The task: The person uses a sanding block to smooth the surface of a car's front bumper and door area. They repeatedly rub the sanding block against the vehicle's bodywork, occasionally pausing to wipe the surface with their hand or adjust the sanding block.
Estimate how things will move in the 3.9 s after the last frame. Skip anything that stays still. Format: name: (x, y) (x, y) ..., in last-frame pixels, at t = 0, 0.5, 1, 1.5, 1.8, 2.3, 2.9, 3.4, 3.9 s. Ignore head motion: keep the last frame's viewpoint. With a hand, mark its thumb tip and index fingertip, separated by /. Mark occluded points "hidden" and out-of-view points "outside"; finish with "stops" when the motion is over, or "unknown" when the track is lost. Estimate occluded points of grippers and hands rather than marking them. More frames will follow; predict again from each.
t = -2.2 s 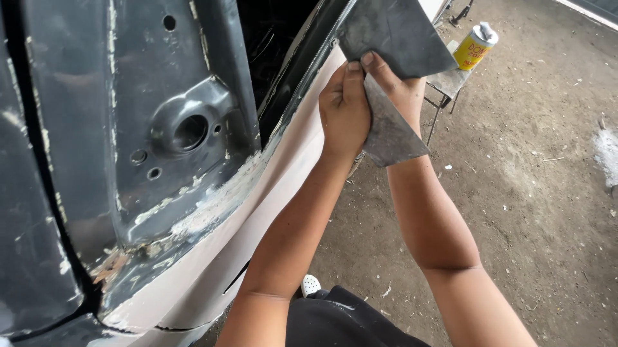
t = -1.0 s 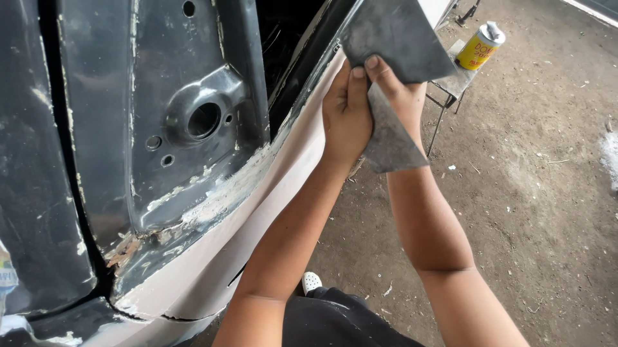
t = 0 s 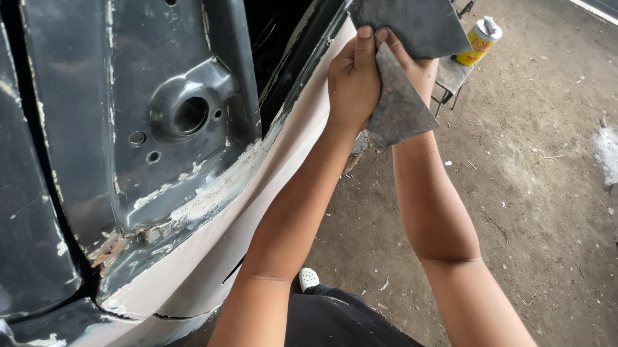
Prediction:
large dark metal putty spreader: (410, 24) (389, 46) (374, 65) (357, 88) (351, 97) (344, 109) (335, 122) (330, 125) (314, 137)
small gray metal putty spreader: (399, 106) (382, 132) (370, 153) (356, 176) (351, 184) (344, 197) (336, 207) (335, 209) (324, 220)
left hand: (367, 30)/(392, 40) (347, 58)/(373, 71) (329, 84)/(358, 92) (312, 106)/(342, 119) (309, 117)/(337, 132) (302, 131)/(329, 148) (296, 143)/(322, 157) (294, 148)/(316, 160) (280, 165)/(303, 167)
right hand: (389, 31)/(396, 23) (367, 57)/(374, 50) (351, 82)/(362, 72) (338, 105)/(347, 99) (333, 113)/(337, 108) (326, 128)/(332, 122) (319, 140)/(326, 132) (314, 145)/(314, 140) (302, 156)/(304, 148)

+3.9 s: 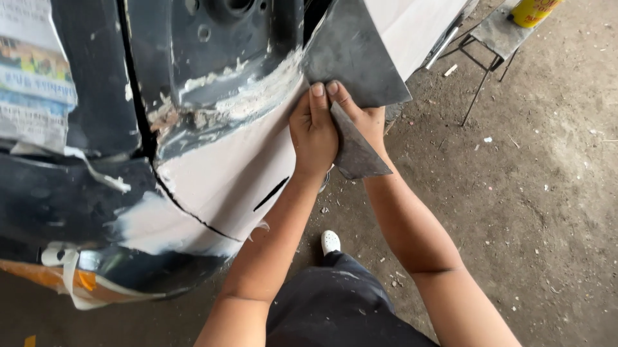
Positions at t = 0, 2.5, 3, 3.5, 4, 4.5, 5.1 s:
large dark metal putty spreader: (352, 62) hidden hidden hidden (76, 345) (53, 344) outside
small gray metal putty spreader: (356, 149) hidden hidden hidden outside outside outside
right hand: (339, 83)/(340, 78) (59, 339)/(64, 291) (226, 270)/(236, 265) (198, 263)/(229, 249) (174, 227)/(220, 215) (201, 323)/(217, 318) outside

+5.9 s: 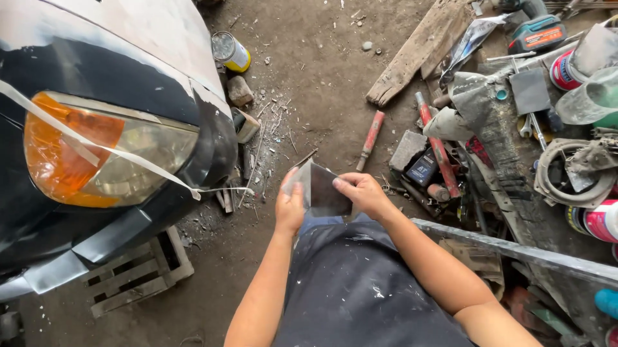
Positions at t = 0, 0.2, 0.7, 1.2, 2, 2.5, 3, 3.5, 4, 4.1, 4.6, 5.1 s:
large dark metal putty spreader: (328, 193) (336, 186) (318, 190) (333, 208) (326, 170) (434, 145) (518, 92) stops
small gray metal putty spreader: (300, 180) (316, 174) (306, 157) (323, 185) hidden hidden hidden hidden hidden hidden hidden hidden
left hand: (298, 183)/(298, 171) (318, 176)/(319, 163) (300, 152)/(306, 139) (307, 184)/(314, 171) (326, 148)/(328, 146) (315, 134)/(310, 133) (341, 116)/(341, 119) (352, 76)/(349, 75) outside/(373, 1) outside outside (507, 50)/(511, 53)
right hand: (335, 186)/(330, 186) (332, 186)/(325, 171) (318, 180)/(312, 159) (349, 182)/(349, 161) (333, 165)/(332, 157) (451, 150)/(463, 140) (524, 117)/(526, 108) (499, 141)/(500, 143) (445, 62)/(443, 63) (447, 25)/(440, 31) (511, 2)/(504, 4) (520, 56)/(512, 51)

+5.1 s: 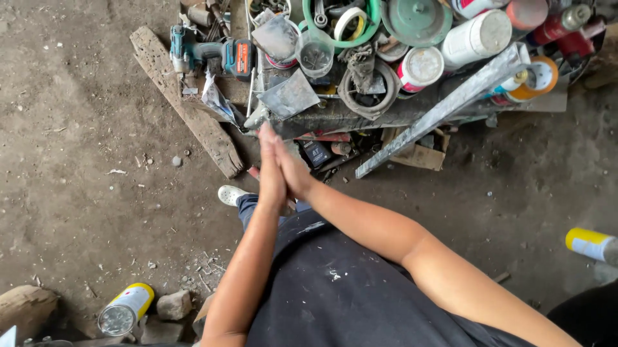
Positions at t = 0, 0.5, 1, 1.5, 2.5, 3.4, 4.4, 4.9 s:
large dark metal putty spreader: (289, 96) (289, 96) (289, 97) (311, 110) (43, 218) outside outside outside
small gray metal putty spreader: hidden hidden hidden hidden (89, 174) outside outside outside
left hand: (265, 140)/(264, 123) (223, 184)/(219, 180) (215, 230)/(218, 230) (204, 193)/(210, 193) (55, 220)/(69, 217) outside outside outside
right hand: (277, 141)/(264, 128) (297, 113)/(315, 103) (296, 105)/(304, 106) (316, 119)/(318, 120) (97, 166)/(96, 162) outside outside outside

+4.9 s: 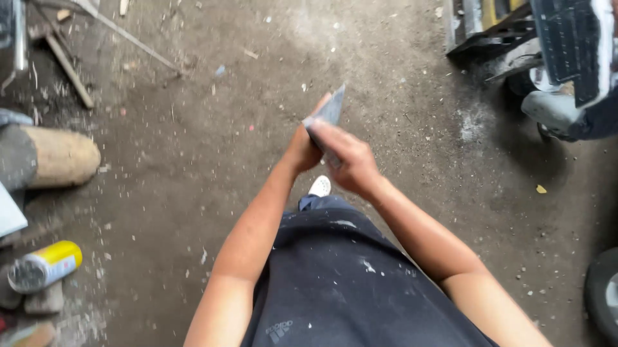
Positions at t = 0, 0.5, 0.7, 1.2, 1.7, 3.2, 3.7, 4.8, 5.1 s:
large dark metal putty spreader: (328, 111) (291, 152) (303, 169) (298, 184) (353, 180) (338, 178) (324, 169) (322, 163) (326, 169)
small gray metal putty spreader: (326, 149) (332, 104) (362, 104) (337, 210) (372, 198) (333, 188) (319, 174) (331, 184) (345, 195)
left hand: (326, 126)/(326, 94) (292, 158)/(290, 133) (303, 178)/(305, 155) (287, 195)/(289, 199) (323, 178)/(328, 172) (321, 196)/(323, 197) (311, 183)/(312, 181) (314, 186)/(315, 182) (325, 185)/(312, 184)
right hand: (331, 140)/(320, 117) (329, 117)/(324, 91) (366, 107)/(383, 83) (338, 203)/(333, 191) (366, 182)/(359, 178) (341, 169)/(336, 171) (333, 160)/(327, 163) (334, 164)/(336, 167) (339, 176)/(342, 179)

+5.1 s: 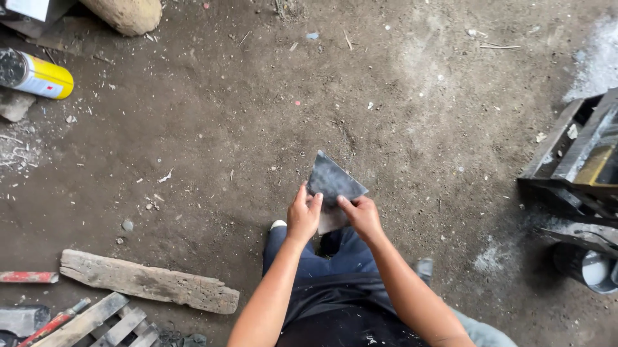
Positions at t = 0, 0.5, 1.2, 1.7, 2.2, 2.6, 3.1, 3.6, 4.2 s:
large dark metal putty spreader: (333, 180) (318, 175) hidden hidden outside outside outside outside outside
small gray metal putty spreader: (331, 221) (345, 202) (161, 206) (27, 247) outside outside outside outside outside
left hand: (321, 194)/(308, 183) (311, 190)/(309, 185) (121, 236)/(136, 203) (11, 289)/outside outside outside outside outside outside
right hand: (341, 198)/(341, 203) (355, 203)/(364, 162) (166, 213)/(154, 206) (35, 247)/(16, 240) outside outside outside outside outside

